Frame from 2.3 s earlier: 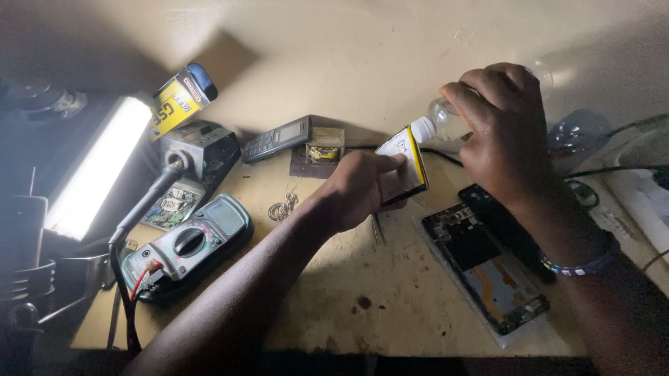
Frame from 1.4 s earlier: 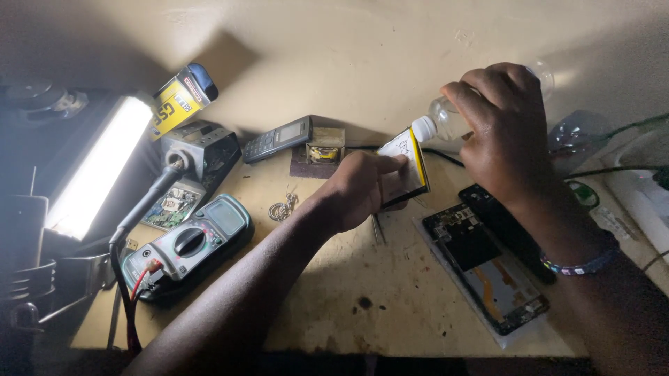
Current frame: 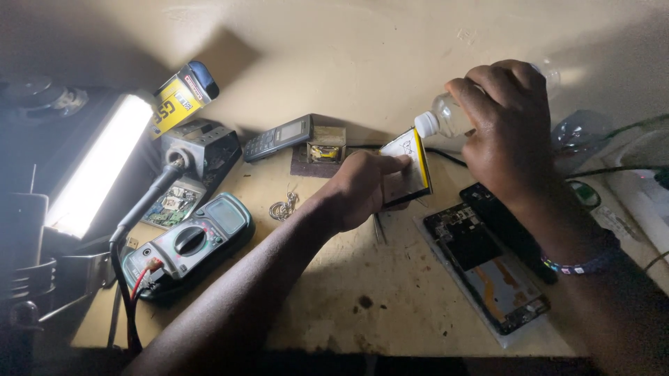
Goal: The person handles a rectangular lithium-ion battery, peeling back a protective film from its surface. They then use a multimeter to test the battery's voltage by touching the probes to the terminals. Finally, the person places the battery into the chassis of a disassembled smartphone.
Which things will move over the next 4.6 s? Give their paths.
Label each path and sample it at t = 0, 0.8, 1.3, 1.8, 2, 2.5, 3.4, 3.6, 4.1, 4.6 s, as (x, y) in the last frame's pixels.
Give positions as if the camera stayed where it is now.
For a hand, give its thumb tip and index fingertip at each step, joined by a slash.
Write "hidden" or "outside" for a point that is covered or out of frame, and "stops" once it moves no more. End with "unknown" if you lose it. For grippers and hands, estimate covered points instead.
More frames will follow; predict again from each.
silver phone battery with yellow edges: (403, 168) (387, 139) (383, 134) (380, 142) (377, 145) (381, 150) stops
clear plastic bottle with white cap: (479, 103) (458, 131) (468, 125) stops
left hand: (407, 163)/(416, 163) (392, 135)/(393, 136) (391, 127)/(375, 133) (411, 138)/(394, 135) (422, 137)/(381, 128) (409, 144)/(375, 137) (404, 150)/(370, 140) (404, 150)/(374, 142) (403, 148)/(375, 142) (401, 143)/(380, 133)
right hand: (488, 117)/(455, 84) (444, 147)/(458, 103) (490, 80)/(495, 87) (405, 145)/(388, 143) (398, 150)/(382, 145) (397, 159)/(383, 144) (397, 169)/(386, 154) (399, 168)/(388, 152) (401, 166)/(385, 154) (398, 161)/(386, 149)

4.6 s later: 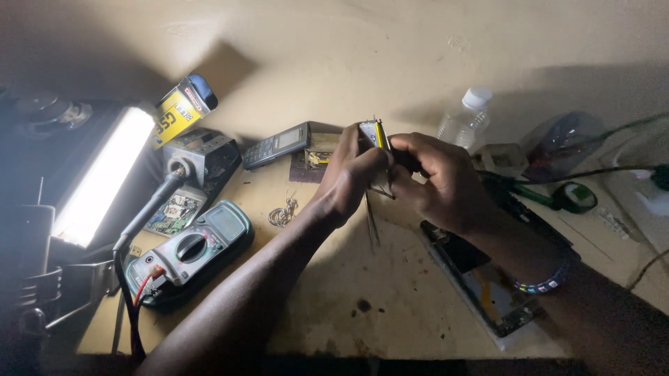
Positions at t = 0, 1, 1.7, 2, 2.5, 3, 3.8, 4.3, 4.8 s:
silver phone battery with yellow edges: (375, 156) (377, 141) (394, 150) (398, 152) (401, 154) (398, 170) (405, 174) (397, 171) (398, 168)
left hand: (396, 147)/(376, 137) (395, 140)/(373, 132) (417, 149)/(403, 137) (415, 152)/(402, 138) (413, 152)/(401, 140) (411, 168)/(402, 155) (409, 172)/(407, 159) (406, 152)/(405, 136) (391, 133)/(392, 130)
right hand: (393, 165)/(382, 153) (402, 167)/(396, 146) (419, 139)/(415, 131) (424, 140)/(421, 130) (424, 143)/(422, 130) (417, 134)/(411, 133) (429, 127)/(420, 135) stops

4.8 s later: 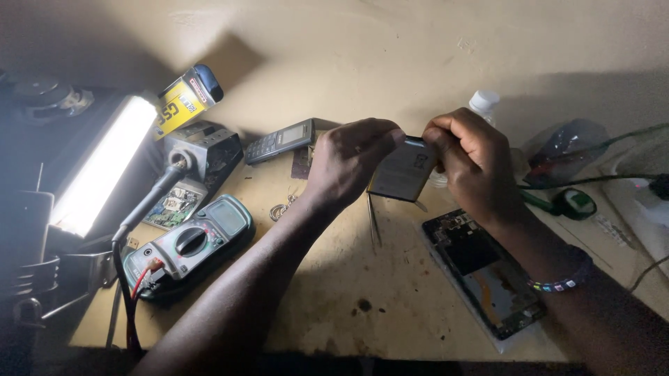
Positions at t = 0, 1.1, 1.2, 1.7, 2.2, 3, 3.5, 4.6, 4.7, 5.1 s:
silver phone battery with yellow edges: (402, 168) (408, 159) (408, 159) (402, 171) (408, 177) (387, 143) (392, 149) (431, 119) (431, 117) (426, 132)
metal tweezers: (371, 217) (371, 217) (371, 217) (371, 217) (371, 217) (371, 217) (371, 217) (416, 186) (429, 189) (437, 204)
left hand: (398, 132)/(398, 129) (376, 120)/(384, 136) (377, 120)/(382, 137) (383, 123)/(387, 141) (394, 127)/(394, 144) (375, 109)/(368, 123) (370, 99)/(380, 131) (389, 197)/(402, 197) (406, 197)/(416, 192) (383, 156)/(392, 158)
right hand: (431, 127)/(423, 138) (425, 145)/(433, 115) (426, 143)/(436, 117) (433, 132)/(439, 121) (433, 134)/(435, 123) (427, 140)/(431, 125) (387, 187)/(395, 129) (418, 163)/(422, 117) (417, 161)/(421, 113) (421, 180)/(413, 124)

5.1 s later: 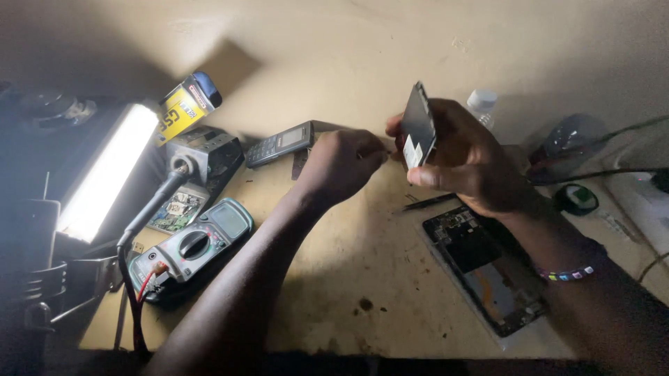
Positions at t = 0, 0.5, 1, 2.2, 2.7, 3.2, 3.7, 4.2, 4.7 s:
silver phone battery with yellow edges: (418, 131) (362, 248) (365, 209) (364, 208) (362, 206) (370, 205) (366, 209) stops
left hand: (379, 155)/(388, 158) (361, 117)/(364, 112) (371, 132)/(376, 131) (363, 130)/(366, 127) (366, 137)/(369, 133) (360, 231)/(363, 212) (378, 199)/(386, 187) (374, 158)/(354, 164) (322, 132)/(319, 156)
right hand: (415, 179)/(405, 123) (391, 265)/(348, 220) (385, 206)/(368, 192) (373, 246)/(373, 247) (381, 242)/(388, 251) (392, 237)/(385, 250) (385, 179)/(383, 170) (394, 171)/(379, 164) (350, 148)/(342, 139)

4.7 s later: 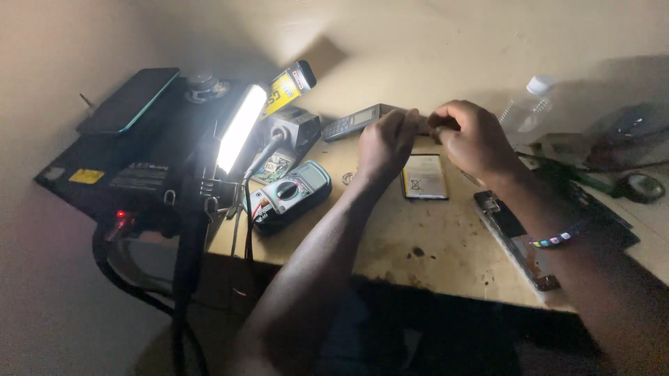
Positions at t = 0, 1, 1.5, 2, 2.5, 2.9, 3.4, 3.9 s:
digital multimeter: (289, 194) (322, 181) (360, 177) (371, 140) (369, 139) (372, 136) stops
red and black test leads: (249, 245) (249, 245) (322, 235) (363, 218) (358, 220) (360, 217) (363, 217) (367, 218)
left hand: (416, 110)/(409, 130) (372, 111)/(364, 122) (405, 137)/(378, 165) (352, 93)/(362, 118) (353, 82)/(364, 112) (352, 91)/(376, 117) (352, 91)/(374, 107) (344, 89)/(372, 105)
right hand: (435, 127)/(428, 120) (348, 165)/(349, 169) (393, 146)/(392, 148) (405, 183)/(378, 144) (386, 181)/(376, 144) (394, 168)/(387, 135) (408, 162)/(392, 137) (408, 159)/(393, 144)

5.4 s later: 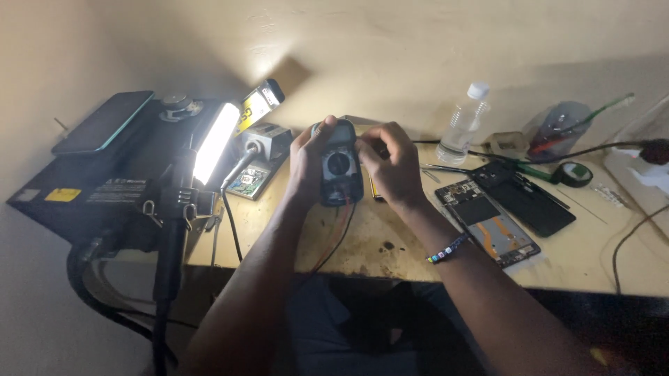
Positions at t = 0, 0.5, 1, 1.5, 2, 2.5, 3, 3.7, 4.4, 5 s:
red and black test leads: (339, 235) (335, 239) (337, 238) (330, 246) (345, 200) (459, 143) (426, 150) (441, 145) (392, 105) (424, 96)
left hand: (335, 116)/(343, 131) (319, 110)/(345, 123) (320, 109)/(344, 127) (319, 109)/(344, 131) (324, 112)/(345, 127) (325, 115)/(346, 132) (324, 119)/(346, 131) (399, 128)/(390, 100) (363, 95)/(361, 92) (368, 107)/(357, 129)
right hand: (360, 142)/(361, 140) (334, 166)/(338, 160) (334, 164)/(335, 161) (355, 249)/(330, 239) (349, 187)/(347, 182) (420, 101)/(417, 110) (395, 116)/(389, 125) (383, 113)/(388, 106) (393, 116)/(374, 116) (436, 77)/(407, 87)

